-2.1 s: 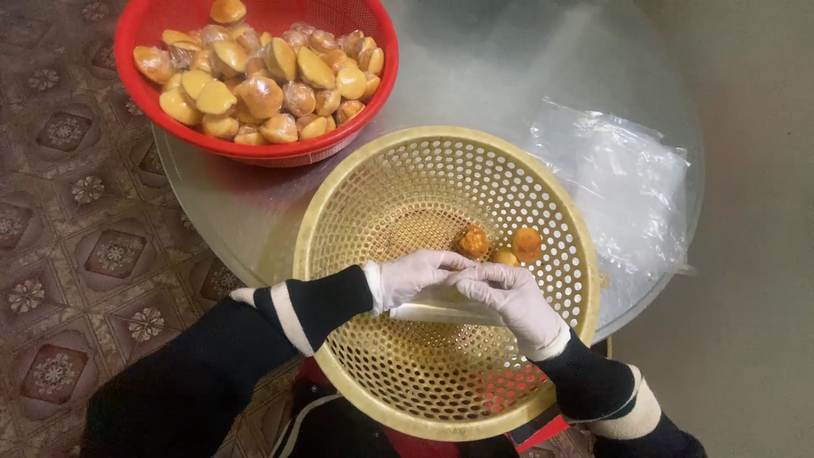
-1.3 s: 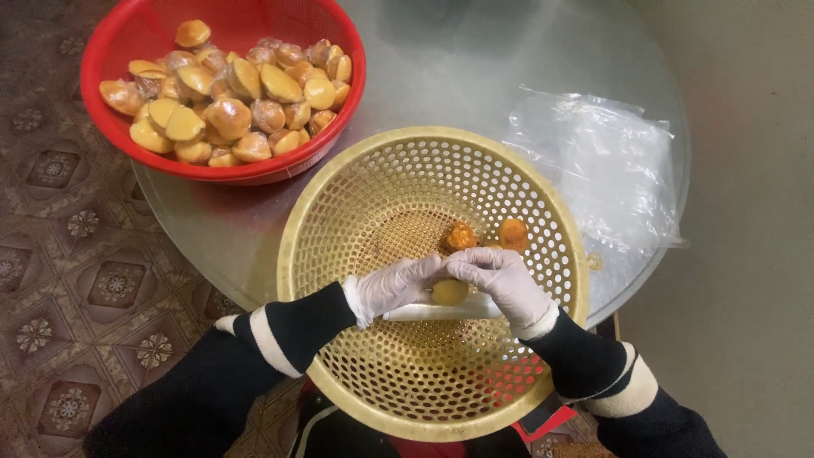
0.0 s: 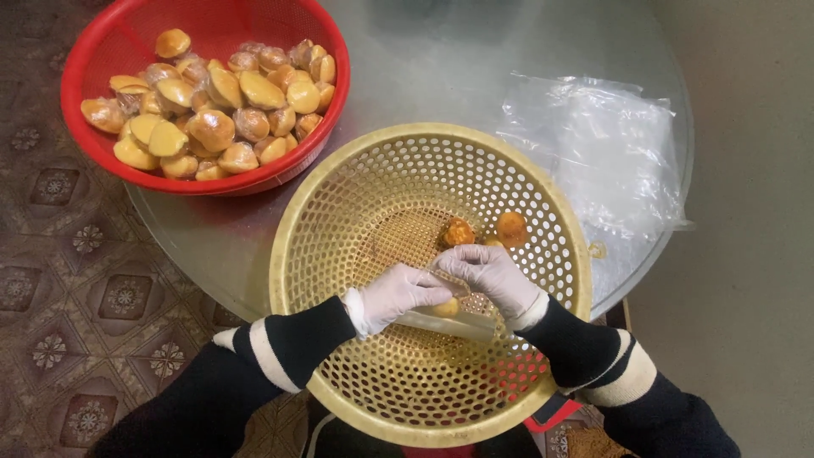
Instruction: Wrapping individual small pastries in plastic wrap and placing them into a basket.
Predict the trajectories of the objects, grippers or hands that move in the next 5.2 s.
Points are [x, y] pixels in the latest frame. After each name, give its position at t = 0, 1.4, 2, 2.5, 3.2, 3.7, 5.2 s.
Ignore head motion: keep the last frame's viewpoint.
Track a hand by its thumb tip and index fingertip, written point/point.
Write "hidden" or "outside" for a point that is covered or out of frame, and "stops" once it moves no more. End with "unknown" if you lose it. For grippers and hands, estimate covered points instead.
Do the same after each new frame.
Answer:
roll of plastic wrap: [443, 322] [427, 306] [426, 302] [425, 305] [430, 299] [428, 304] [420, 304]
small round golden pastry: [444, 307] [433, 287] [438, 286] [436, 286] [441, 282] [439, 286] [416, 267]
left hand: [452, 296]/[453, 290] [432, 269]/[439, 252] [420, 263]/[412, 235] [422, 268]/[425, 248] [420, 274]/[425, 246] [415, 276]/[428, 262] [446, 296]/[432, 271]
right hand: [431, 264]/[428, 261] [429, 306]/[433, 269] [428, 304]/[428, 271] [423, 303]/[419, 266] [431, 299]/[430, 267] [426, 303]/[424, 270] [432, 295]/[435, 285]

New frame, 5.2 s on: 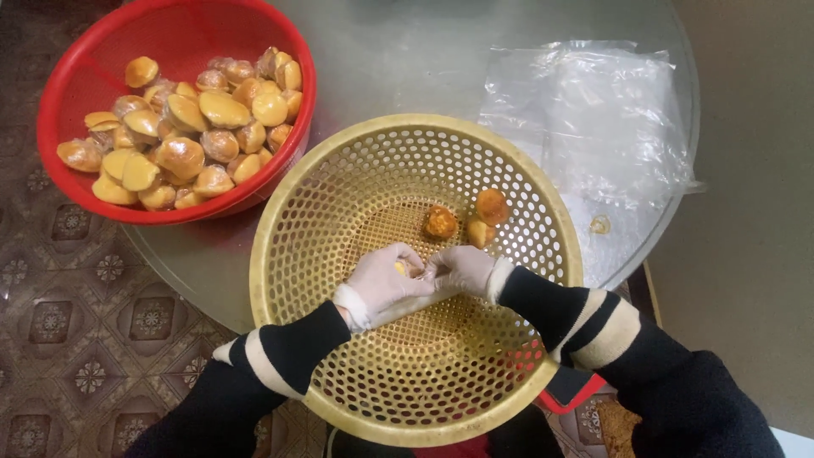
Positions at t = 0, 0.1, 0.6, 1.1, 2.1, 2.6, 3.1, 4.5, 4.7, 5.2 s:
roll of plastic wrap: [413, 303] [414, 303] [428, 288] [429, 293] [430, 308] [426, 301] [418, 285] [403, 311] [402, 310] [396, 304]
small round golden pastry: [402, 267] [405, 272] hidden hidden hidden [402, 272] hidden [319, 206] [363, 220] [382, 208]
left hand: [435, 294]/[420, 270] [428, 295]/[419, 274] [430, 286]/[425, 279] [424, 278]/[427, 280] [424, 298]/[429, 300] [432, 274]/[432, 267] [399, 228]/[395, 222] [325, 152]/[324, 148] [370, 170]/[383, 171] [402, 213]/[402, 161]
right hand: [427, 291]/[430, 281] [428, 293]/[430, 284] [428, 279]/[428, 274] [427, 281]/[432, 279] [431, 288]/[435, 285] [424, 281]/[425, 275] [421, 264]/[426, 265] [421, 288]/[425, 289] [420, 282]/[419, 279] [404, 197]/[405, 205]

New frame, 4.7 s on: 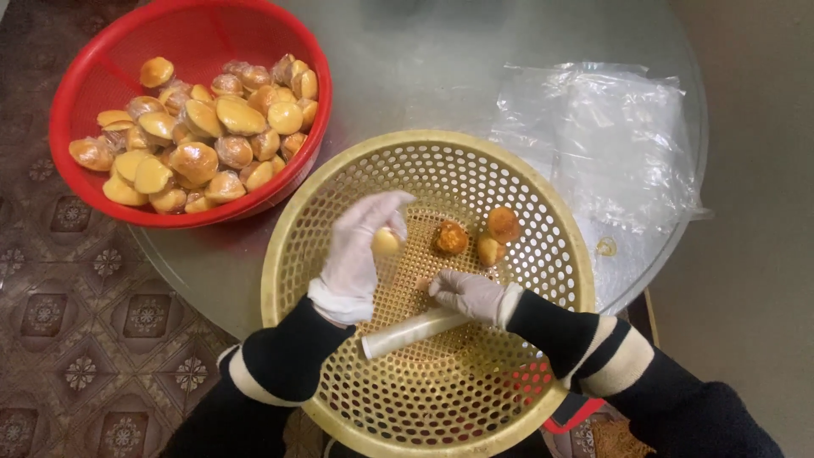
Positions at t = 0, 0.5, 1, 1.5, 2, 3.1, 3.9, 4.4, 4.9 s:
small round golden pastry: [385, 242] [406, 233] [418, 231] [416, 231] [434, 238] [419, 232] [417, 229] [422, 234] [430, 241]
left hand: [396, 193]/[407, 194] [427, 239]/[428, 186] [440, 230]/[427, 193] [441, 235]/[425, 193] [448, 236]/[438, 201] [437, 247]/[424, 201] [430, 244]/[420, 210] [429, 247]/[423, 207] [441, 257]/[429, 214]
right hand: [433, 301]/[431, 298] [427, 221]/[426, 227] [456, 188]/[455, 198] [437, 203]/[455, 171] [447, 191]/[458, 180] [448, 201]/[430, 216] [445, 204]/[445, 212] [434, 215]/[437, 217] [444, 210]/[450, 222]

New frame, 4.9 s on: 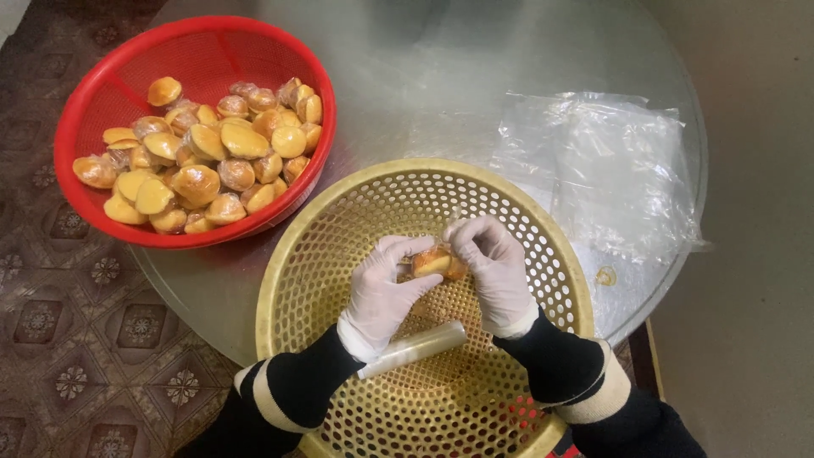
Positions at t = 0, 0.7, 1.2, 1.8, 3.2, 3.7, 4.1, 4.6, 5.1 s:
small round golden pastry: [430, 262] [429, 262] [416, 249] [421, 255] [430, 266] [415, 248] [424, 257] [427, 258] [416, 240]
left hand: [441, 279]/[430, 236] [442, 279]/[435, 239] [434, 257]/[421, 225] [431, 256]/[424, 229] [442, 287]/[438, 243] [434, 266]/[422, 226] [440, 275]/[434, 239] [440, 277]/[431, 239] [438, 260]/[413, 221]
right hand: [445, 233]/[450, 245] [438, 243]/[441, 231] [442, 235]/[453, 211] [449, 234]/[452, 222] [430, 256]/[430, 239] [443, 240]/[435, 212] [450, 230]/[464, 216] [443, 235]/[439, 230] [436, 243]/[422, 233]

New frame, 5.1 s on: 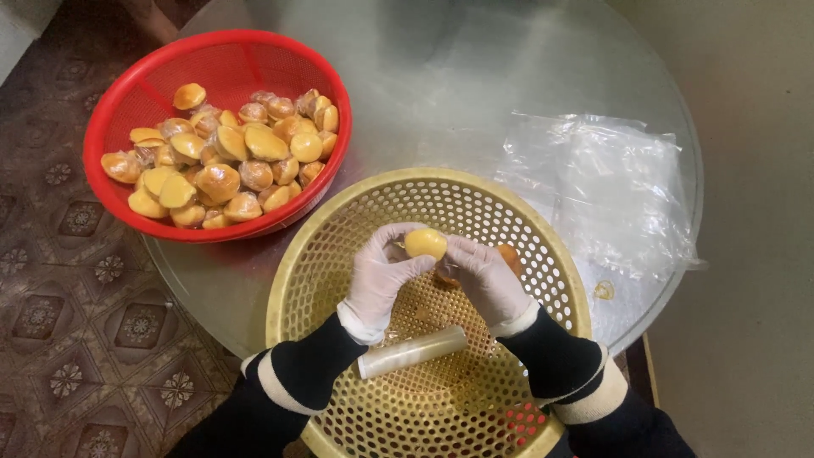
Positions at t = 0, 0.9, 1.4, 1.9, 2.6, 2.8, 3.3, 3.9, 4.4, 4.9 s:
small round golden pastry: [425, 243] [436, 251] [422, 248] [422, 246] [412, 250] [415, 249] [403, 238] [408, 249] [186, 135] [146, 138]
left hand: [445, 262]/[423, 225] [450, 273]/[443, 226] [439, 260]/[430, 216] [425, 246]/[416, 215] [403, 227]/[423, 219] [411, 233]/[423, 223] [394, 223]/[416, 216] [410, 237]/[419, 231] [231, 129]/[223, 115] [163, 130]/[154, 114]
right hand: [443, 246]/[430, 237] [443, 245]/[439, 232] [427, 258]/[428, 231] [414, 272]/[429, 227] [413, 280]/[426, 219] [414, 271]/[428, 223] [420, 263]/[432, 216] [416, 273]/[419, 225] [429, 274]/[429, 231] [440, 271]/[435, 229]

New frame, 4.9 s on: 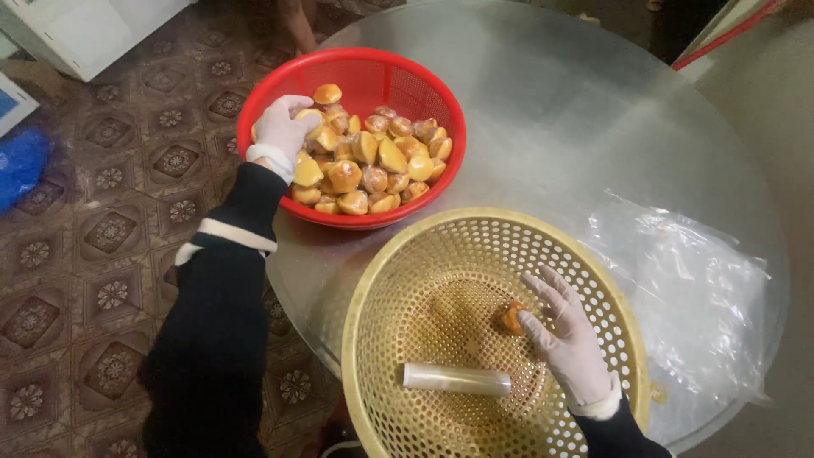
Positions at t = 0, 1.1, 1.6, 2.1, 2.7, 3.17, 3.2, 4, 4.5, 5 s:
roll of plastic wrap: [457, 379] [457, 379] [457, 379] [457, 379] [468, 387] [468, 392] [469, 393] [482, 382] [483, 377] [493, 362]
small round golden pastry: [308, 122] [323, 158] stops
left hand: [314, 118]/[310, 103] [302, 123]/[312, 111] [498, 291]/[507, 295] [469, 368]/[471, 356] [469, 372]/[482, 368] [474, 374]/[487, 378] [474, 373]/[488, 377] [453, 376]/[448, 382] [461, 366]/[461, 372] [492, 308]/[497, 314]
right hand: [520, 316]/[524, 276] [569, 307]/[567, 275] [540, 315]/[526, 305] [500, 354]/[491, 351] [489, 383]/[478, 361] [487, 400]/[485, 388] [487, 400]/[485, 389] [497, 381]/[496, 373] [481, 377]/[489, 360] [497, 358]/[501, 351]

